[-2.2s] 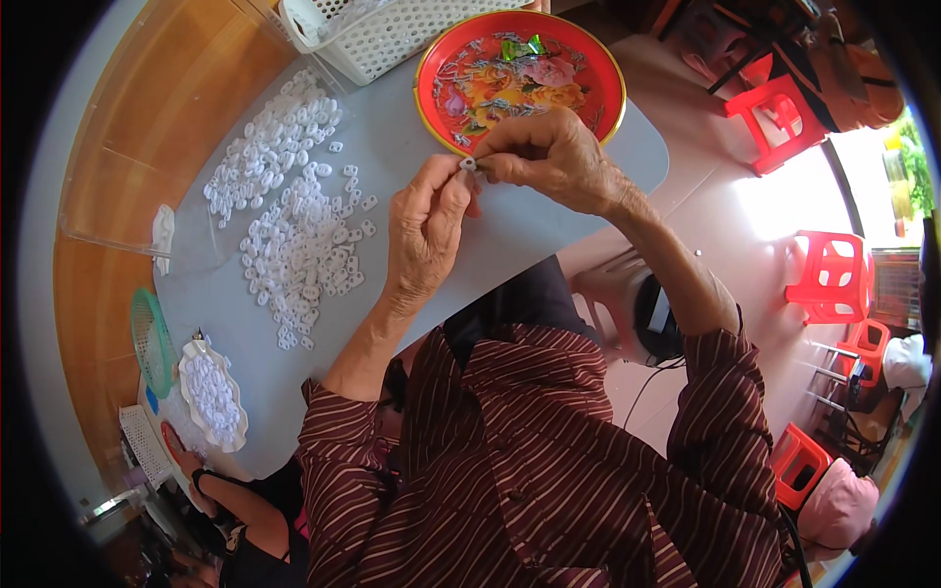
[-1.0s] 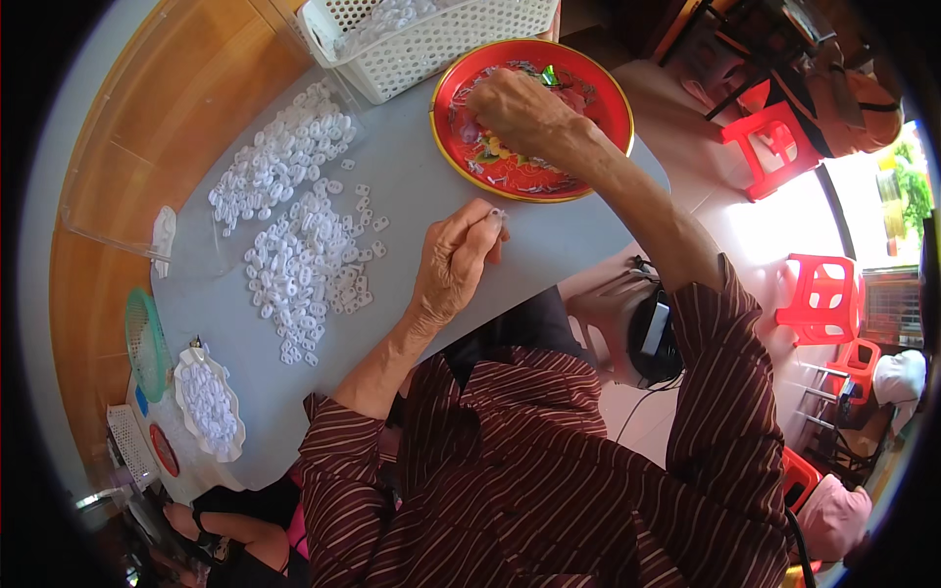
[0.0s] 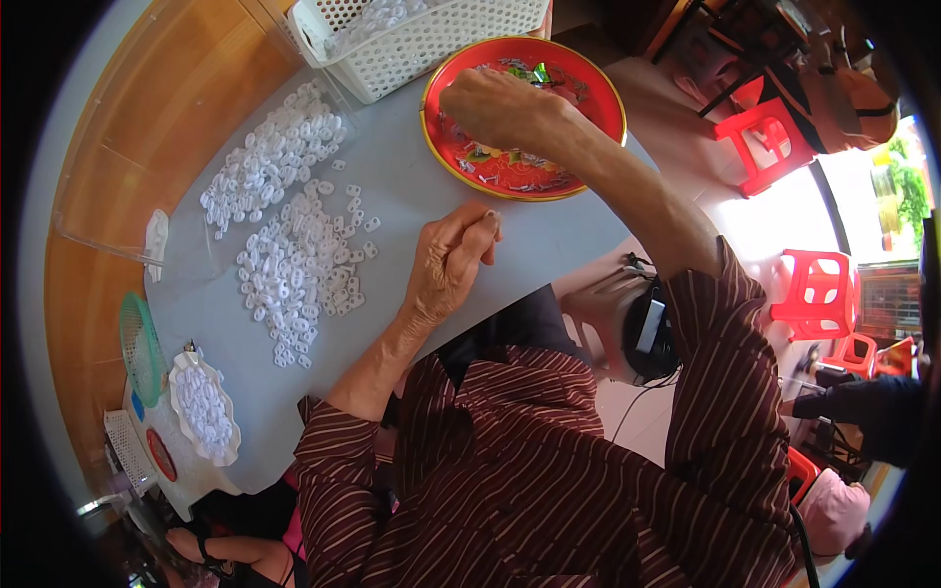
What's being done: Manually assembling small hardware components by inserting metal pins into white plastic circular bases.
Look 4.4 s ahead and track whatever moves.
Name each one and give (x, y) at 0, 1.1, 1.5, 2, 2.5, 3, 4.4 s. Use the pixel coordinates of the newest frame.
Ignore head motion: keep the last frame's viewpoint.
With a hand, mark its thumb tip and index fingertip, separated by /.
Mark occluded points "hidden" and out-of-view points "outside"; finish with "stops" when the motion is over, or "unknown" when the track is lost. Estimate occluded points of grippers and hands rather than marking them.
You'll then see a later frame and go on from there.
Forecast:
small white plastic base: (494, 215) (472, 217) (482, 229) (486, 227) (457, 229) (452, 238) (483, 233)
small metal pin: hidden (489, 180) (496, 223) hidden hidden hidden (496, 229)
left hand: (476, 219)/(480, 243) (470, 215)/(475, 238) (474, 224)/(467, 245) (477, 224)/(475, 242) (447, 226)/(454, 230) (445, 234)/(451, 239) (473, 229)/(482, 239)
right hand: (456, 124)/(460, 121) (507, 180)/(501, 169) (514, 232)/(506, 218) (507, 237)/(500, 220) (494, 239)/(497, 229) (495, 238)/(495, 232) (511, 227)/(499, 219)

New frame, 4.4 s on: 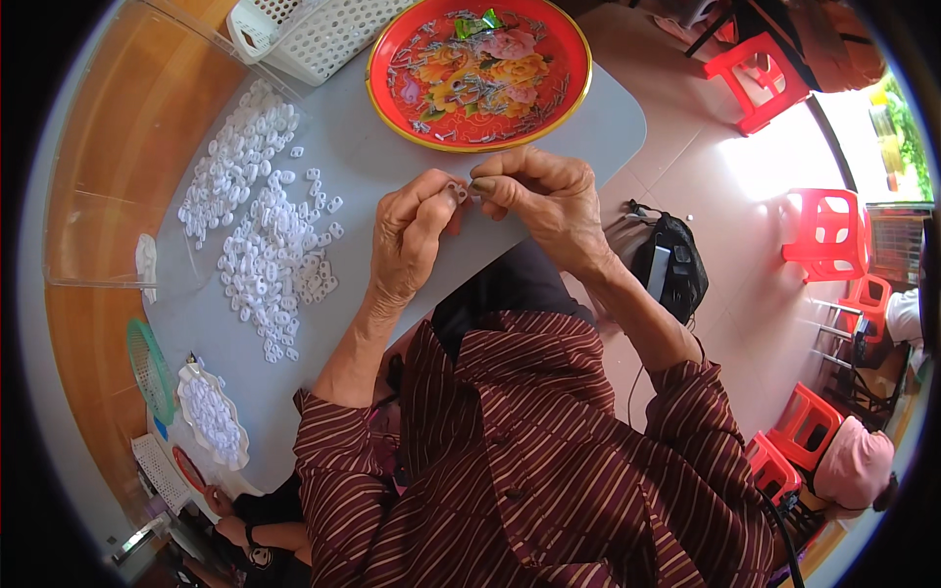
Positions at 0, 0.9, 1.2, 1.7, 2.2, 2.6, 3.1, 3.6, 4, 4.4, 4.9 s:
small white plastic base: (457, 191) (470, 188) (471, 191) (474, 187) (477, 179) (483, 174) (482, 187) (478, 190) (481, 172) (487, 160) (471, 180)
white plastic oval cap: hidden hidden hidden hidden hidden hidden hidden hidden (362, 150) (455, 168) (458, 175)
left hand: (445, 188)/(459, 198) (461, 191)/(456, 205) (465, 191)/(459, 207) (471, 193)/(464, 204) (474, 195)/(471, 202) (380, 185)/(378, 175) (283, 178)/(286, 177) (303, 161)/(303, 156) (350, 155)/(367, 147) (445, 168)/(456, 169) (458, 183)/(460, 169)
right hand: (487, 181)/(473, 174) (481, 180)/(474, 153) (480, 183)/(481, 179) (478, 172)/(486, 175) (487, 179)/(491, 179) (488, 175)/(491, 175) (480, 191)/(489, 183) (480, 197)/(486, 187) (488, 182)/(485, 176) (494, 160)/(485, 160) (480, 186)/(477, 174)

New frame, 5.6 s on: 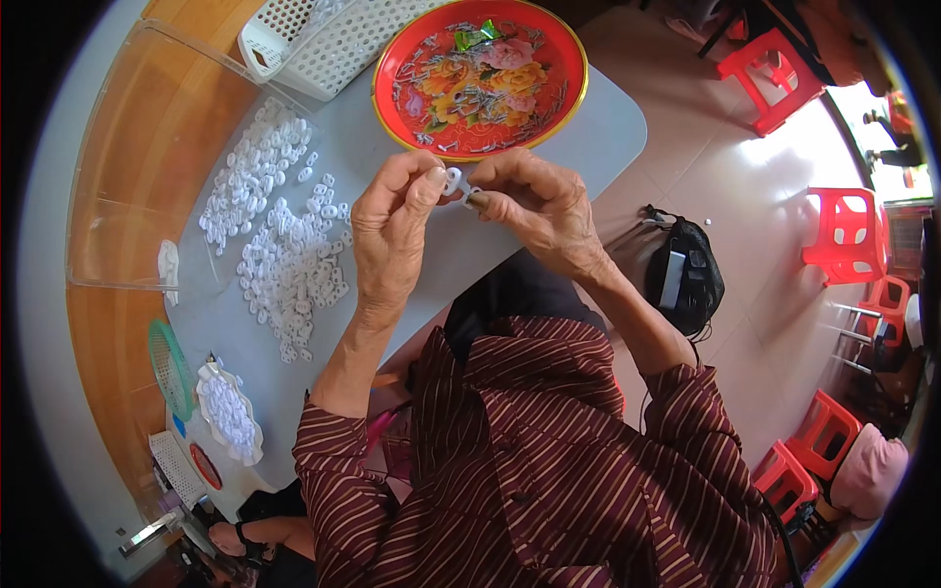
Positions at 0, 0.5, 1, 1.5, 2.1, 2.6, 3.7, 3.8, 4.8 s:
small white plastic base: (472, 196) (477, 188) (477, 182) (476, 185) (472, 202) (475, 205) (489, 185) (480, 160) hidden
white plastic oval cap: (451, 181) (463, 175) (472, 169) (469, 170) (466, 193) (469, 200) (486, 182) (477, 157) hidden
left hand: (435, 175)/(443, 167) (447, 167)/(447, 157) (463, 164)/(470, 167) (462, 166)/(468, 169) (449, 185)/(449, 199) (455, 193)/(457, 199) (476, 191)/(475, 202) stops
right hand: (477, 204)/(477, 184) (483, 194)/(481, 169) (483, 188)/(479, 155) (487, 184)/(484, 152) (467, 220)/(466, 177) (473, 223)/(473, 191) (492, 186)/(489, 172) (483, 155)/(478, 144) (524, 54)/(514, 45)

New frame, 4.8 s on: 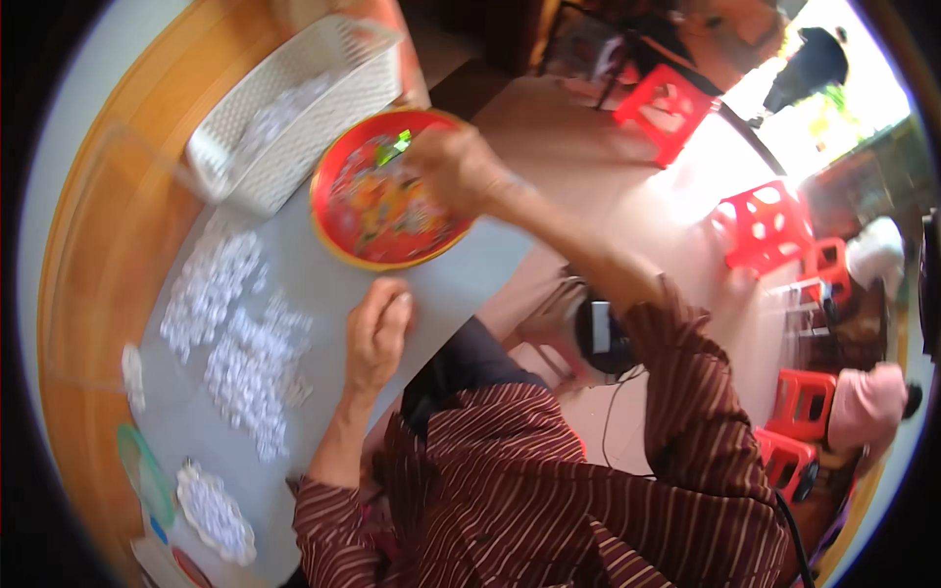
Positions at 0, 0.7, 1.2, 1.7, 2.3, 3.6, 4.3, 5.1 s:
small white plastic base: hidden hidden hidden hidden hidden (346, 305) (365, 309) (371, 303)
small metal pin: hidden hidden hidden (348, 235) (375, 320) (371, 298) (372, 309) (374, 292)
left hand: (402, 297)/(406, 298) (408, 299)/(410, 302) (408, 302)/(410, 305) (388, 302)/(393, 302) (264, 304)/(263, 297) (336, 307)/(337, 302) (363, 308)/(370, 328) (367, 305)/(382, 319)
right hand: (430, 161)/(421, 155) (412, 160)/(404, 155) (399, 182)/(397, 178) (366, 237)/(358, 224) (387, 322)/(378, 308) (379, 306)/(377, 298) (381, 310)/(373, 298) (382, 288)/(374, 281)

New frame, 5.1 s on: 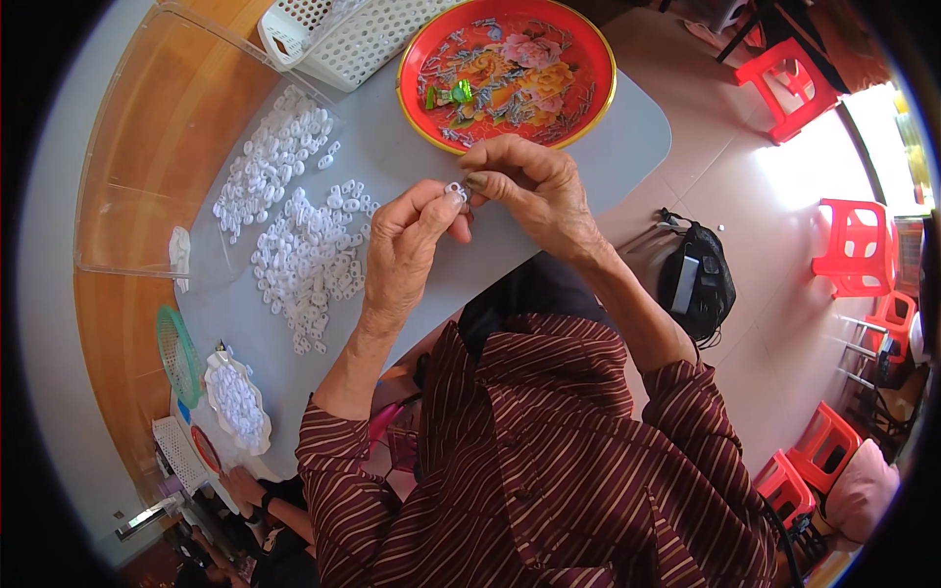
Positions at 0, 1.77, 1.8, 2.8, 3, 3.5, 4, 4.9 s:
left hand: (452, 195)/(466, 213) (466, 187)/(468, 201) (466, 188)/(468, 202) (466, 189)/(467, 203) (468, 190)/(470, 203) (470, 192)/(470, 206) (472, 194)/(472, 198) (467, 189)/(474, 203)
right hand: (474, 178)/(465, 169) (486, 171)/(483, 150) (485, 172)/(482, 151) (487, 171)/(482, 157) (487, 172)/(482, 157) (484, 175)/(485, 169) (480, 179)/(490, 183) (484, 173)/(485, 180)

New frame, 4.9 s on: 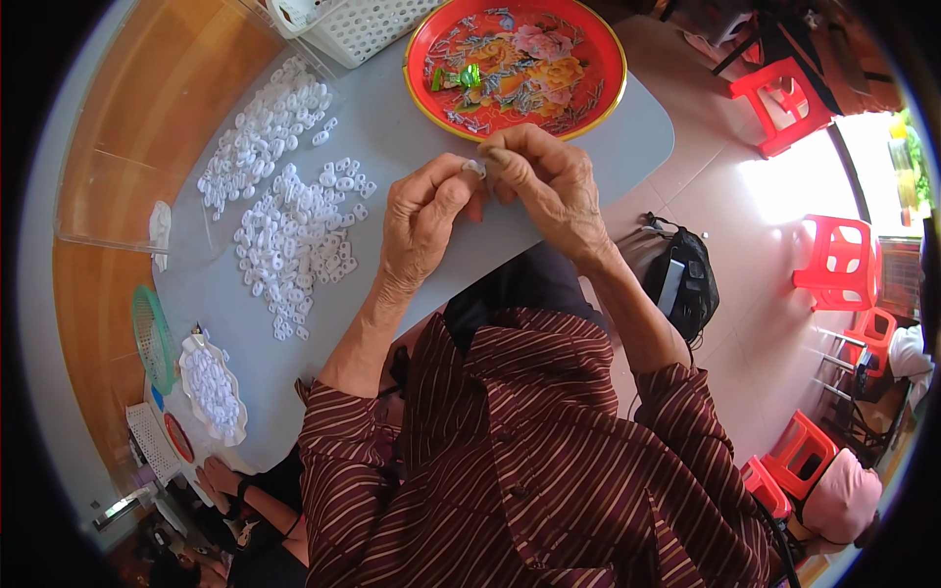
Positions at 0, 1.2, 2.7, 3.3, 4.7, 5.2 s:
white plastic oval cap: hidden hidden (344, 181) (449, 171) (454, 147) (456, 151)
left hand: (472, 173)/(476, 189) (481, 66)/(487, 56) (345, 191)/(344, 174) (436, 173)/(447, 166) (444, 146)/(443, 136) (445, 151)/(444, 141)
right hand: (491, 157)/(490, 166) (478, 184)/(478, 177) (475, 184)/(478, 178) (476, 170)/(471, 163) (479, 174)/(476, 141) (478, 177)/(475, 141)

